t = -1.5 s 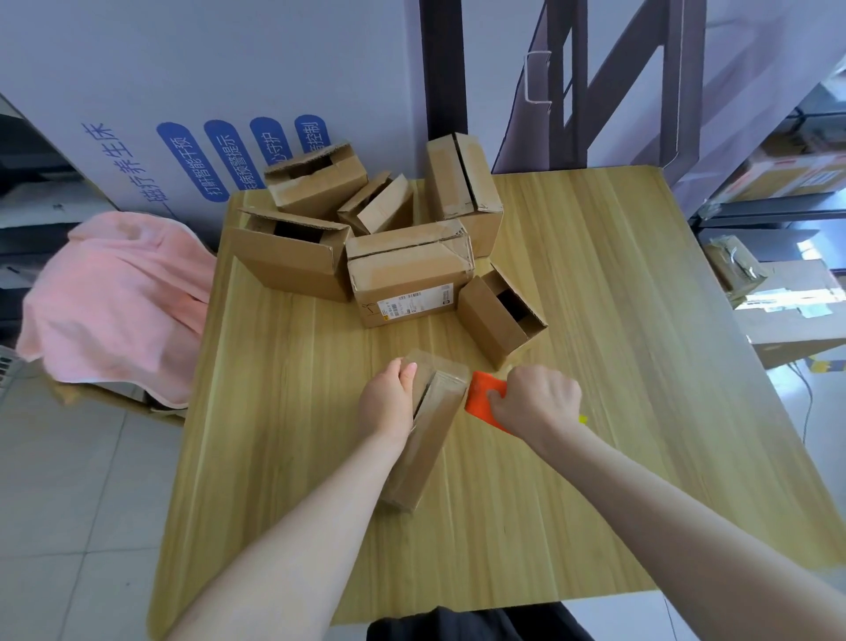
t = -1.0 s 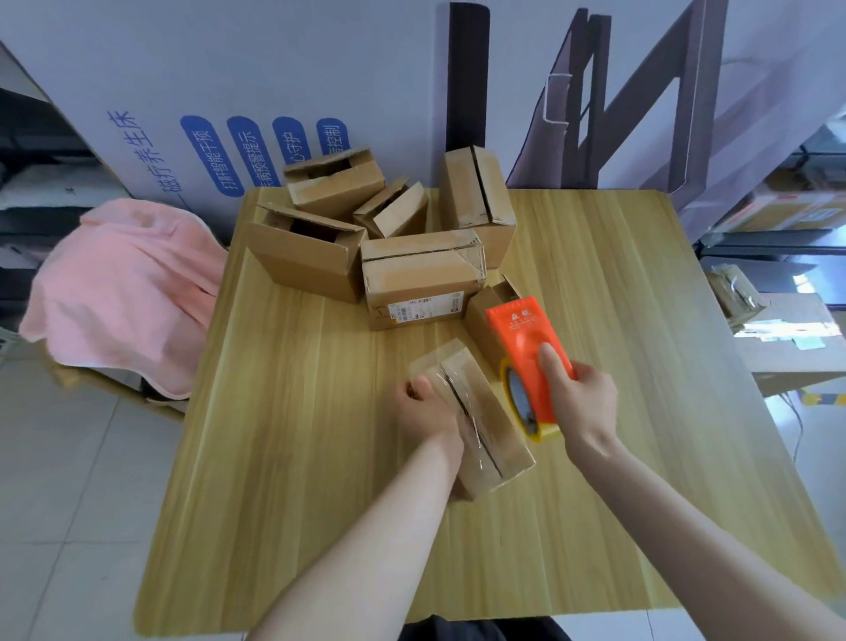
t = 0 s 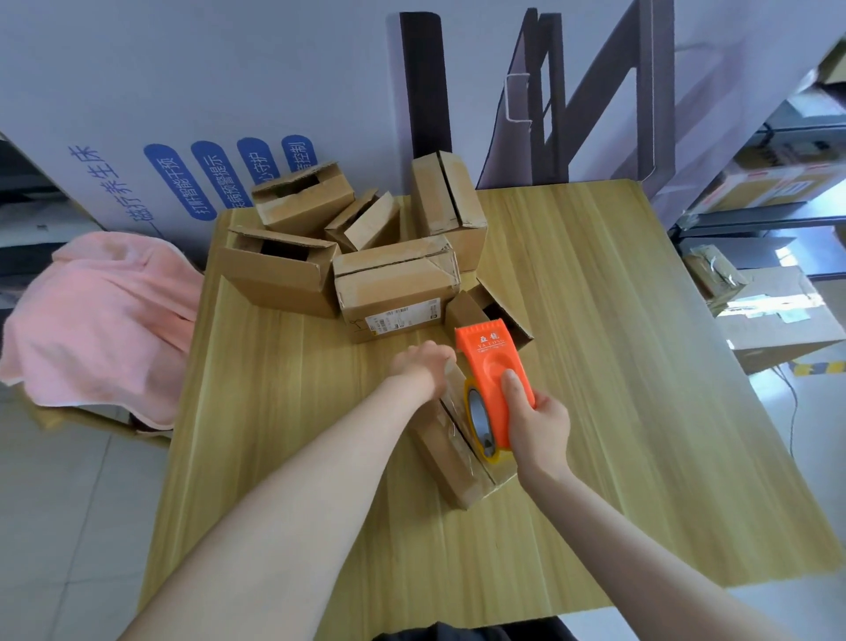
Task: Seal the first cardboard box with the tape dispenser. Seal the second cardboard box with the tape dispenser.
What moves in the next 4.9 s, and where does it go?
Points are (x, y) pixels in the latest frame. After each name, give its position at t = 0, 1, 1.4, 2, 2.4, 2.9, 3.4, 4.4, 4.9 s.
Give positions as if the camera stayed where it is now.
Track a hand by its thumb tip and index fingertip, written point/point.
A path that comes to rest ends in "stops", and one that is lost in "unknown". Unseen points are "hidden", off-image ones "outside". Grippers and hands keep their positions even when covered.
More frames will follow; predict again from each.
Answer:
orange tape dispenser: (492, 386) (491, 388) (486, 386) (535, 368) (576, 383) (638, 340) (714, 324) (631, 259) (602, 310)
medium taped cardboard box: (457, 436) (454, 435) (452, 434) (462, 452) (464, 481) (502, 490) (567, 336) (534, 203) (534, 203)
small cardboard box: (481, 311) (481, 311) (481, 311) (481, 311) (481, 311) (481, 311) (481, 311) (536, 291) (519, 356)
left hand: (430, 374)/(452, 363) (404, 397)/(389, 398) (401, 393)/(395, 382) (448, 424)/(451, 363) (441, 435)/(433, 453) (496, 465)/(468, 461) (565, 337)/(553, 358) (504, 312)/(459, 308) (491, 379)/(511, 338)
right hand: (510, 372)/(502, 407) (507, 371)/(499, 407) (500, 369)/(493, 405) (558, 348)/(545, 383) (604, 366)/(581, 400) (668, 323)/(648, 357) (738, 308)/(719, 345) (641, 248)/(643, 276) (613, 294)/(609, 323)

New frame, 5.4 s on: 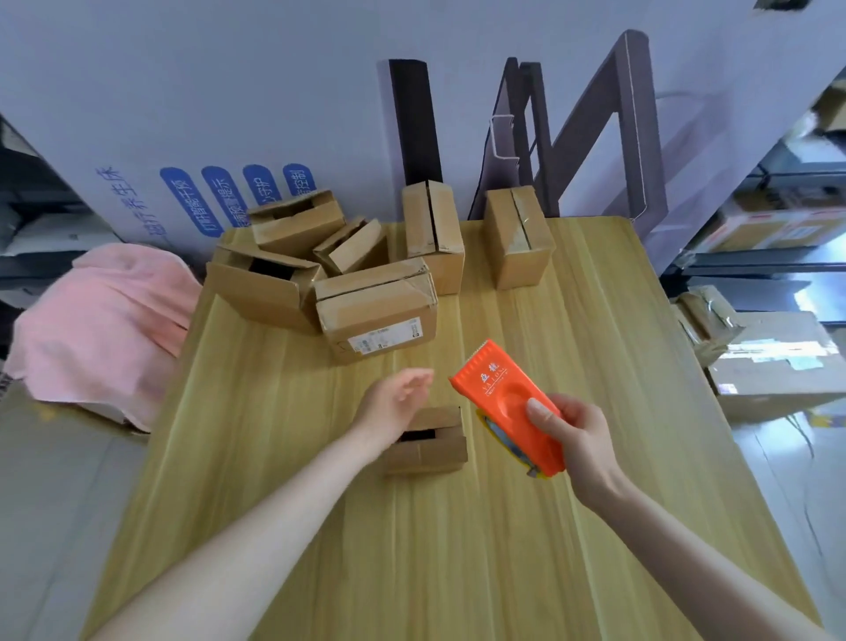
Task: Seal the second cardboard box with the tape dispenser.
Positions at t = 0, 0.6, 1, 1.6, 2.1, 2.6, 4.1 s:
orange tape dispenser: (510, 408) (442, 427) (439, 409) (510, 419) (521, 409) (510, 416) (504, 459)
left hand: (427, 389)/(437, 373) (399, 365)/(409, 391) (399, 364)/(392, 368) (324, 402)/(321, 408) (356, 417)/(355, 430) (361, 432)/(355, 439) (438, 402)/(429, 416)
right hand: (523, 405)/(516, 416) (450, 424)/(454, 436) (448, 407)/(453, 418) (503, 410)/(528, 420) (510, 395)/(537, 405) (504, 407)/(522, 413) (512, 453)/(516, 460)

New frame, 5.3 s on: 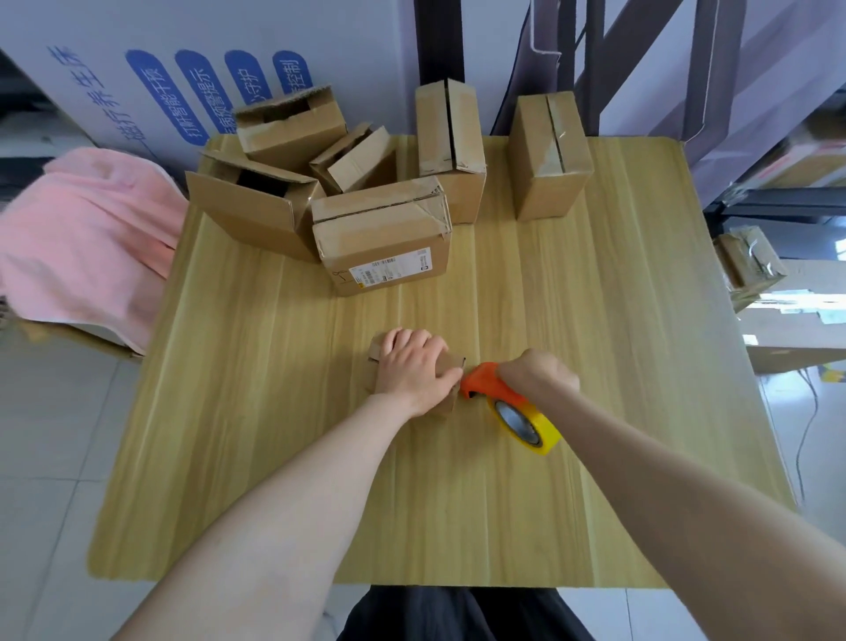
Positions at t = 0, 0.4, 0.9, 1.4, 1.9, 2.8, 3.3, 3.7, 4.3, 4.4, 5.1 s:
orange tape dispenser: (513, 403) (526, 370) (508, 370) (497, 362) (490, 373) (477, 380) (481, 382) (482, 377) (506, 391) (524, 400) (512, 421)
small cardboard box: (416, 375) (410, 382) (402, 398) stops
left hand: (457, 364)/(442, 356) (419, 346)/(409, 334) (453, 310)/(464, 322) (426, 291)/(439, 305) (414, 290)/(418, 312) (413, 310)/(413, 320) (424, 323)/(426, 326) (405, 285)/(425, 324) (441, 340)/(446, 331) (435, 328)/(436, 321) (417, 335)/(414, 344)
right hand: (488, 377)/(517, 384) (542, 372)/(535, 381) (529, 380)/(523, 367) (515, 370)/(506, 365) (505, 381)/(494, 374) (494, 385)/(486, 379) (498, 390)/(488, 382) (496, 383)/(490, 383) (511, 388)/(528, 407) (535, 396)/(545, 412) (517, 410)/(533, 432)

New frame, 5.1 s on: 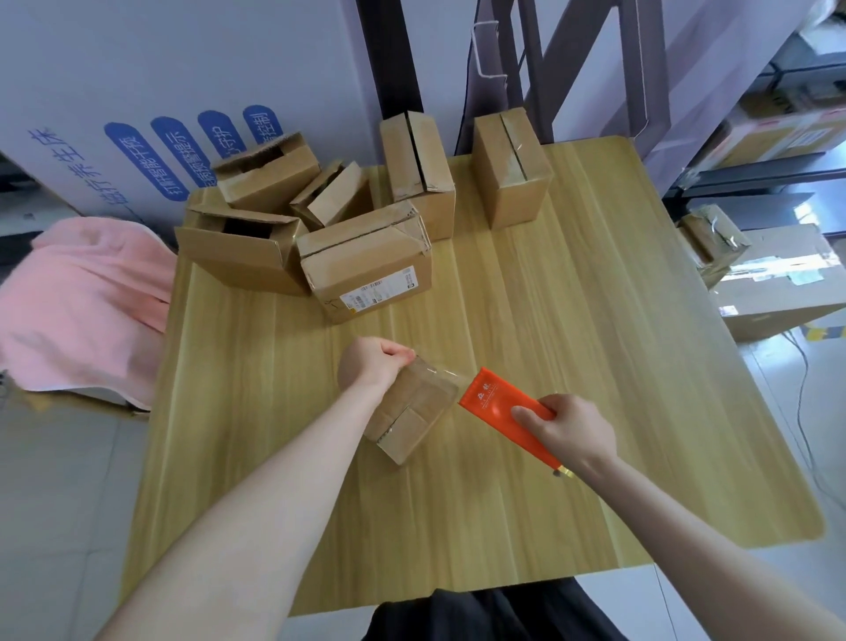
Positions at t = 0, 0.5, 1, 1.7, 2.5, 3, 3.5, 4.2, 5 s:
orange tape dispenser: (514, 418) (501, 411) (489, 386) (497, 360) (485, 375) (479, 375) (470, 382) (498, 348) (487, 360)
small cardboard box: (411, 411) (415, 408) (418, 410) (433, 411) (433, 419) (425, 417) (414, 420) (430, 416) (412, 438)
left hand: (413, 349)/(411, 359) (393, 359)/(391, 351) (397, 366)/(395, 357) (396, 383)/(400, 381) (415, 383)/(432, 375) (404, 383)/(385, 364) (388, 381)/(399, 361) (443, 403)/(435, 377) (440, 289)/(444, 291)
right hand: (517, 406)/(535, 425) (505, 398)/(525, 418) (492, 362)/(514, 380) (513, 350)/(505, 385) (501, 358)/(491, 386) (496, 359)/(486, 389) (489, 363)/(482, 402) (513, 343)/(501, 366) (507, 368)/(499, 366)

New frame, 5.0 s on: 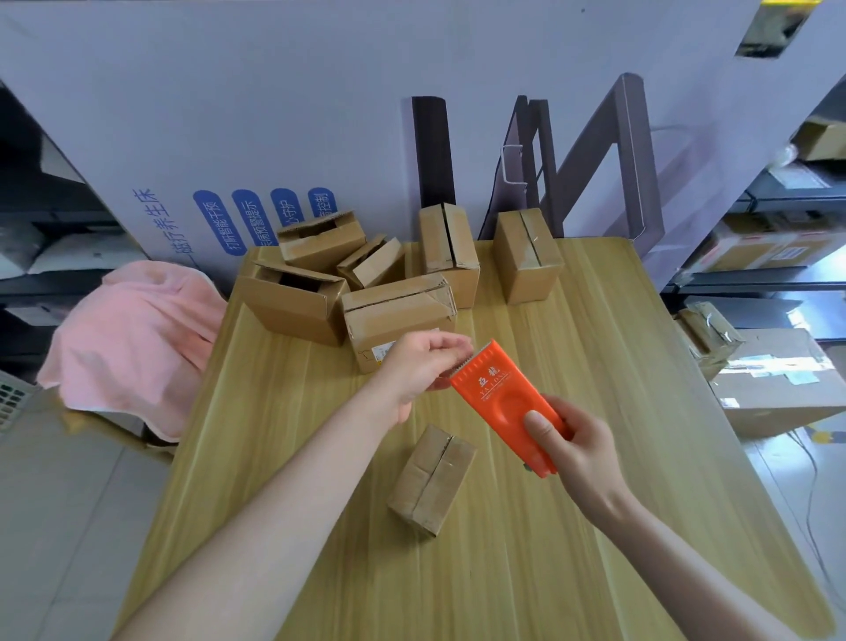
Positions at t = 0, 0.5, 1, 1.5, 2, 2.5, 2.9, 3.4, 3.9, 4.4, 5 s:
orange tape dispenser: (509, 406) (493, 414) (547, 458) (547, 479) (520, 463) (504, 442) (510, 433) (508, 437) (494, 433) stops
small cardboard box: (432, 478) (432, 478) (432, 478) (432, 478) (438, 475) (439, 480) (444, 474) (445, 470) (448, 473) stops
left hand: (472, 343)/(476, 346) (443, 361)/(442, 358) (412, 363)/(409, 364) (421, 413)/(418, 415) (416, 427)/(383, 434) (427, 437)/(419, 427) (420, 436)/(410, 431) (414, 446)/(389, 436) (408, 457)/(421, 427) (438, 442)/(444, 430) (439, 439)/(451, 429)
right hand: (527, 413)/(518, 413) (507, 416)/(508, 423) (562, 458)/(566, 468) (546, 460)/(565, 480) (522, 450)/(544, 470) (493, 431)/(506, 439) (513, 425)/(527, 447) (524, 429)/(512, 455) (511, 425)/(501, 451) stops

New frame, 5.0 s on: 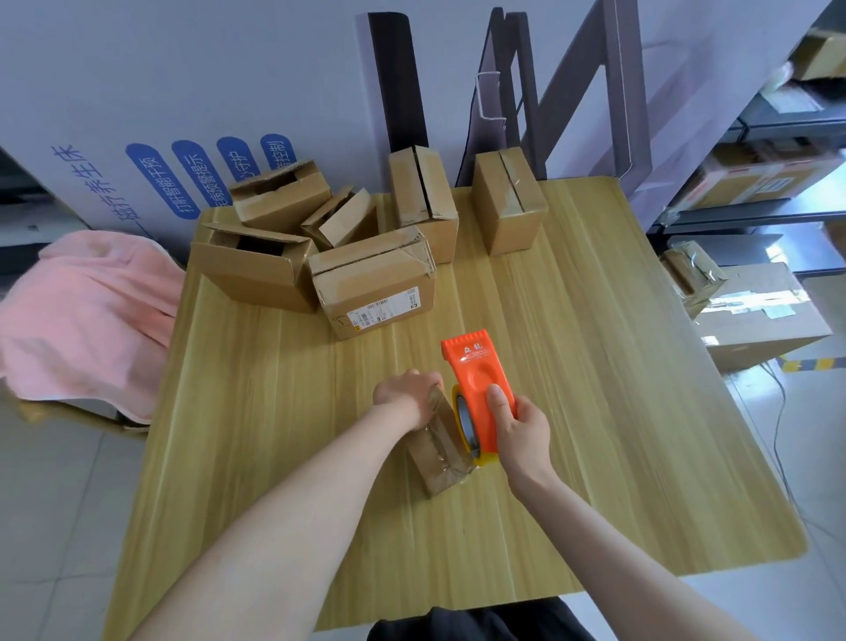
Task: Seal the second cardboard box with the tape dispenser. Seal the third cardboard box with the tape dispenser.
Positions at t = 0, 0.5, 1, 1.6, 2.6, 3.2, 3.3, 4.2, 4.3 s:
orange tape dispenser: (478, 395) (532, 373) (572, 364) (602, 286) (602, 274) (604, 188) (601, 185) (610, 156) (609, 161)
medium taped cardboard box: (509, 200) (509, 200) (509, 200) (509, 200) (509, 200) (546, 187) (545, 186) (568, 147) (568, 147)
small cardboard box: (439, 443) (441, 407) (468, 353) (501, 225) (529, 191) (534, 181) (531, 174) (535, 158) (535, 158)
tall cardboard box with dark seam: (423, 202) (423, 202) (423, 202) (423, 202) (436, 182) (437, 182) (437, 182) (441, 194) (445, 175)
left hand: (424, 403)/(436, 391) (428, 411)/(400, 400) (465, 371)/(436, 378) (496, 247)/(476, 274) (510, 227)/(479, 228) (505, 212)/(486, 189) (499, 203)/(484, 180) (462, 177)/(400, 168) (464, 162)/(398, 155)
right hand: (493, 386)/(488, 411) (542, 371)/(527, 392) (583, 365)/(566, 386) (611, 285)/(601, 297) (610, 272)/(600, 283) (611, 178)/(610, 203) (606, 174)/(603, 196) (617, 157)/(611, 173) (619, 161)/(610, 177)

